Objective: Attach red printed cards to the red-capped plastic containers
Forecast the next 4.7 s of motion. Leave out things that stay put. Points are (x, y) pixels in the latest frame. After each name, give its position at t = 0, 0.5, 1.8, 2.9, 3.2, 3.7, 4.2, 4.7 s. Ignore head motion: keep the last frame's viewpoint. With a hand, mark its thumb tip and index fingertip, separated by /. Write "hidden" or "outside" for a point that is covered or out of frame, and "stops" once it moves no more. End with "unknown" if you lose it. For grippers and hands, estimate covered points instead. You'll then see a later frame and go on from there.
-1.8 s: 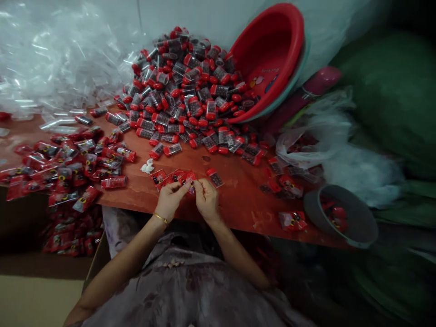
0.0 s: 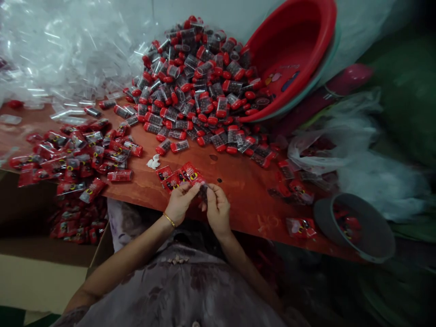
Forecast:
red-capped plastic container: (203, 191) (197, 186) (199, 187) (97, 186) hidden hidden hidden hidden
red printed card sleeve: (193, 176) (188, 173) (193, 177) (98, 185) hidden hidden hidden hidden
red-capped plastic container: hidden hidden hidden hidden (231, 149) (217, 162) (218, 166) (218, 166)
red-capped plastic container: hidden hidden hidden hidden (256, 167) (244, 171) stops
left hand: (202, 183)/(202, 186) (199, 179)/(200, 187) (202, 185)/(202, 188) (86, 189)/(98, 191) unknown
right hand: (209, 190)/(204, 189) (203, 187)/(199, 189) (204, 187)/(200, 188) (239, 135)/(254, 131) (225, 148)/(237, 142) (215, 171)/(227, 157) (216, 184)/(217, 176) (217, 184)/(214, 180)

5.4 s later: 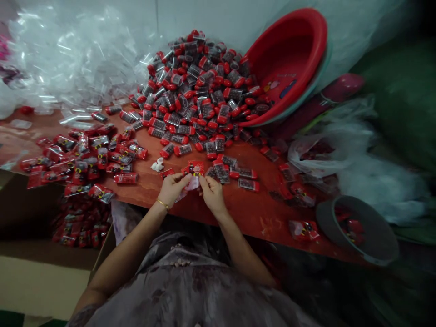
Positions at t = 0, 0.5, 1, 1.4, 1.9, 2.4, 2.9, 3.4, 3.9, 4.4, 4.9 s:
red-capped plastic container: (220, 169) (220, 169) (220, 169) (221, 164) (212, 200) (209, 196) (202, 192) (193, 191) (194, 188) (156, 188) hidden
red printed card sleeve: (193, 175) (201, 175) (195, 179) (193, 180) (195, 185) (194, 182) (189, 179) (183, 181) (188, 181) (153, 186) hidden
left hand: (192, 174)/(191, 178) (190, 176)/(184, 162) (201, 175)/(199, 176) (194, 169)/(191, 177) (196, 177)/(195, 183) (205, 188)/(200, 186) (204, 185)/(204, 183) (193, 185)/(198, 183) (193, 188)/(196, 198) (158, 187)/(161, 190) (176, 188)/(177, 181)
right hand: (201, 177)/(201, 189) (208, 173)/(207, 184) (203, 179)/(201, 189) (221, 174)/(222, 163) (223, 199)/(214, 196) (217, 194)/(208, 192) (208, 191)/(202, 190) (200, 195)/(197, 197) (197, 192)/(197, 194) (193, 186)/(193, 188) (221, 192)/(222, 182)

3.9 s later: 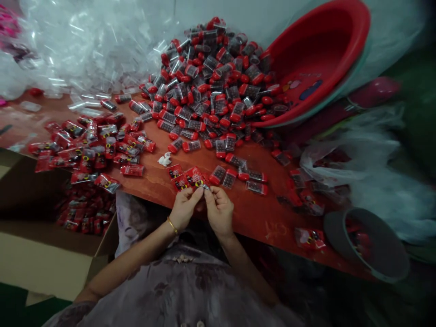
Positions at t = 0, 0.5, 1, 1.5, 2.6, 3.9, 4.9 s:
red-capped plastic container: (203, 186) (165, 182) hidden hidden hidden hidden hidden
red printed card sleeve: (197, 178) (160, 180) hidden hidden hidden hidden hidden
red-capped plastic container: (230, 178) (230, 178) (231, 183) (233, 185) (233, 187) (210, 190) (213, 190)
red printed card sleeve: hidden hidden (200, 180) (199, 178) (205, 182) (204, 174) (203, 171)
left hand: (202, 186)/(204, 196) (167, 181)/(168, 185) (184, 184)/(184, 177) (200, 175)/(201, 171) (204, 175)/(198, 181) (211, 182)/(210, 187) (209, 183)/(211, 193)
right hand: (205, 191)/(204, 192) (201, 183)/(201, 185) (228, 192)/(230, 182) (228, 191)/(228, 183) (223, 186)/(233, 180) (213, 196)/(208, 198) (212, 194)/(206, 197)

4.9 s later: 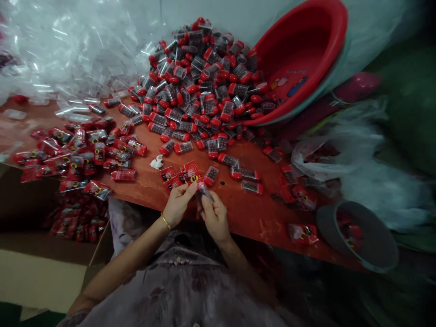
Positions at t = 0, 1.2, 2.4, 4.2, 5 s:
red-capped plastic container: (204, 192) (207, 190) (214, 197) hidden hidden
red printed card sleeve: (193, 174) (206, 188) (214, 197) hidden hidden
red-capped plastic container: (252, 187) (252, 187) (252, 187) (241, 188) (227, 188)
right hand: (203, 196)/(198, 198) (210, 201)/(207, 193) (209, 202)/(209, 195) (234, 188)/(239, 182) (223, 190)/(224, 185)

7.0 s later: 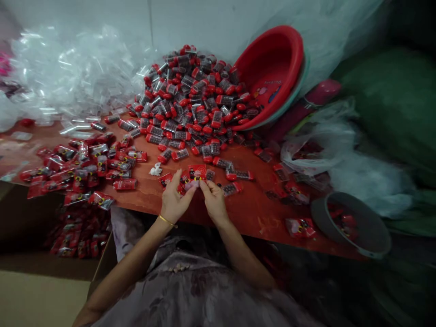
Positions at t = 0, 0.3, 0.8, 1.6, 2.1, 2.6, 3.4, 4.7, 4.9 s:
red-capped plastic container: (232, 189) (232, 189) (230, 190) (231, 201) (216, 206) (217, 198) (201, 196) (194, 192) (188, 193)
red printed card sleeve: (197, 176) (195, 184) (199, 188) (199, 190) (198, 191) (202, 186) (185, 181) (186, 182) (181, 181)
left hand: (195, 186)/(190, 172) (203, 188)/(200, 189) (200, 184)/(194, 189) (196, 182)/(196, 187) (199, 188)/(197, 193) (211, 196)/(204, 194) (195, 187)/(197, 189) (194, 192)/(193, 203) (188, 186)/(192, 190)
right hand: (200, 181)/(196, 188) (202, 187)/(202, 198) (221, 189)/(230, 184) (231, 206)/(229, 202) (219, 212)/(218, 210) (216, 202)/(213, 200) (196, 200)/(194, 199) (192, 198)/(190, 200) (191, 202)/(188, 198)

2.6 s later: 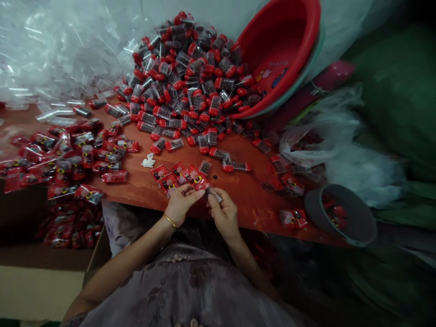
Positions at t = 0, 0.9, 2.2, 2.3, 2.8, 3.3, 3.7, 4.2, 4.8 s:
red-capped plastic container: (213, 193) (195, 191) (188, 188) (181, 189) (143, 189) hidden hidden hidden hidden
red printed card sleeve: (197, 180) (179, 175) (180, 176) (174, 175) (141, 186) hidden hidden hidden hidden
left hand: (206, 191)/(199, 187) (189, 182)/(192, 183) (187, 187)/(187, 198) (181, 181)/(185, 184) (154, 189)/(156, 190) (110, 192)/(113, 189) (186, 176)/(185, 170) (182, 172)/(183, 168) (184, 182)/(182, 182)
right hand: (211, 196)/(208, 194) (190, 195)/(188, 193) (186, 193)/(184, 194) (185, 197)/(182, 192) (176, 187)/(175, 191) (192, 178)/(193, 169) (203, 183)/(202, 178) (196, 179)/(194, 173) (187, 182)/(184, 191)

